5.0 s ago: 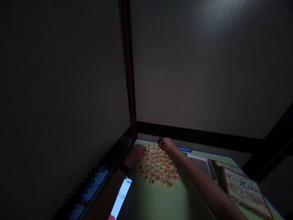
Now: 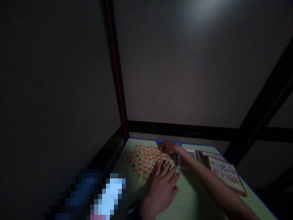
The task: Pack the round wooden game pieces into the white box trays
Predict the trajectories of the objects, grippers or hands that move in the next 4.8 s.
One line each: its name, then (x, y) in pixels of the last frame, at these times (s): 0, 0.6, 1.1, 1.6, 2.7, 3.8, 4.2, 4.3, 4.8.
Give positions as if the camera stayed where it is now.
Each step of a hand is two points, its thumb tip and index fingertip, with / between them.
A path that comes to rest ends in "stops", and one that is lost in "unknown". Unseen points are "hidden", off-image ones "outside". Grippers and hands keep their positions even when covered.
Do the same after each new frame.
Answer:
white box tray: hidden hidden hidden hidden (196, 204) outside stops
left hand: (179, 189)/(182, 174) (167, 180)/(168, 166) (166, 180)/(165, 166) (165, 178)/(164, 165) (160, 173)/(159, 176) (172, 188)/(171, 189) (171, 186)/(170, 187) (169, 181)/(167, 182) (158, 169)/(155, 172)
right hand: (161, 149)/(161, 151) (159, 148)/(159, 148) (154, 146)/(154, 146) (161, 146)/(158, 147) outside/(193, 215) (164, 154)/(161, 155) (163, 154)/(161, 154) (163, 153)/(160, 152) (174, 194)/(170, 193)

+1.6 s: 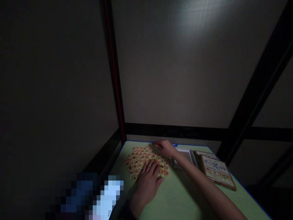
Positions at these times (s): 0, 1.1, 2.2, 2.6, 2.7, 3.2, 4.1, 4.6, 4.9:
white box tray: hidden (190, 199) outside stops
round wooden game piece: hidden hidden hidden hidden hidden (166, 191) (161, 197) hidden hidden
left hand: (161, 178)/(160, 165) (157, 173)/(156, 177) (168, 187)/(167, 189) (168, 185)/(167, 186) (165, 181)/(164, 182) (155, 170)/(152, 172) (158, 180)/(157, 184) (165, 205)/(161, 191) (166, 203)/(162, 191)
right hand: (157, 147)/(155, 148) (194, 215)/(188, 211) (161, 155)/(158, 156) (160, 155)/(157, 155) (159, 154)/(157, 153) (170, 192)/(166, 192) (166, 198)/(164, 199) (174, 176)/(173, 178) (160, 157)/(158, 158)

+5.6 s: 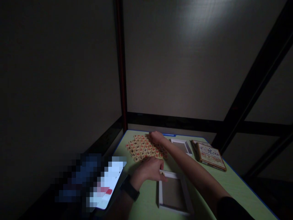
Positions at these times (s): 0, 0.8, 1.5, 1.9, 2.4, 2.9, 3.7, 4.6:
white box tray: (174, 193) (180, 190) (186, 191) stops
round wooden game piece: hidden (168, 168) hidden hidden hidden hidden hidden (172, 173)
round wooden game piece: hidden (176, 161) (169, 173) (169, 173) (169, 172) (171, 171) hidden hidden
left hand: (165, 181)/(163, 172) (170, 176)/(167, 169) (174, 185)/(166, 175) (174, 182)/(165, 176) (175, 182)/(166, 177) (173, 179)/(170, 173) (170, 169)/(167, 163) (172, 178)/(170, 170)
right hand: (152, 140)/(150, 138) (178, 163)/(173, 161) (170, 177)/(167, 172) (171, 176)/(167, 171) (173, 177)/(169, 172) (176, 177)/(172, 170) (176, 155)/(173, 156) (159, 146)/(157, 146)

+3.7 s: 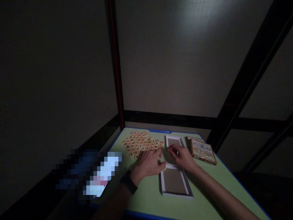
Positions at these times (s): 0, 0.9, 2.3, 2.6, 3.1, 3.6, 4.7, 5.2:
round wooden game piece: hidden hidden (146, 131) (169, 161) (169, 171) (170, 171) (167, 168) (168, 168)
left hand: (163, 162)/(160, 157) (165, 171)/(163, 164) (166, 173)/(164, 164) (164, 171)/(163, 164) (164, 170)/(162, 165) (163, 173)/(162, 166) (164, 172)/(162, 165) (167, 172)/(162, 165)
right hand: (169, 149)/(167, 151) (154, 142)/(152, 143) (149, 137)/(146, 134) (169, 162)/(166, 163) (174, 170)/(172, 170) (177, 174)/(170, 173) (170, 170)/(170, 172) (175, 168)/(172, 170)

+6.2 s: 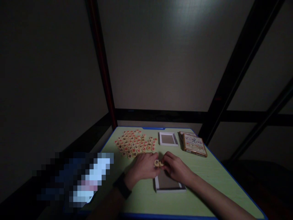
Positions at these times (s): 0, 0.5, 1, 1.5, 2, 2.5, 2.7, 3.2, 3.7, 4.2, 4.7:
round wooden game piece: hidden hidden hidden hidden hidden hidden hidden (146, 131) (165, 151) (164, 159) (163, 176)
left hand: (159, 168)/(157, 162) (160, 169)/(157, 161) (153, 156)/(152, 153) (139, 139)/(143, 139) (140, 142)/(145, 140) (142, 137)/(143, 136) (142, 135)/(143, 135) (144, 136)/(146, 133) (164, 155)/(165, 150) (156, 144)/(155, 146) (158, 148)/(157, 151)
right hand: (164, 166)/(162, 166) (164, 165)/(162, 166) (168, 155)/(172, 161) (169, 149)/(172, 154) (170, 152)/(171, 157) (170, 153)/(170, 156) (170, 153)/(170, 157) (170, 152)/(171, 156) (166, 156)/(163, 150) (162, 162)/(161, 159) (168, 180)/(166, 181)

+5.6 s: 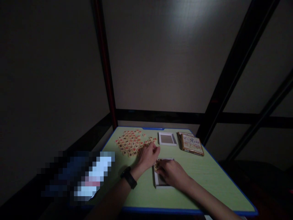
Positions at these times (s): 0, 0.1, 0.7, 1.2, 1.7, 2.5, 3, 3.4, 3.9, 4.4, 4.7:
round wooden game piece: hidden hidden (159, 150) (157, 168) (157, 167) (157, 167) (157, 167) hidden hidden hidden hidden
left hand: (157, 148)/(156, 150) (157, 148)/(156, 148) (160, 153)/(160, 151) (155, 152)/(159, 154) (154, 153)/(159, 156) (130, 161)/(130, 153) (135, 152)/(135, 152) (162, 168)/(158, 158) (165, 175)/(163, 162) stops
right hand: (159, 171)/(160, 171) (160, 170)/(160, 171) (163, 155)/(158, 150) (157, 171)/(154, 168) (157, 172)/(153, 166) (157, 142)/(153, 143) (144, 138)/(141, 140) (147, 138)/(144, 140) (149, 135)/(146, 136) (149, 142)/(150, 143) (150, 143)/(150, 145)

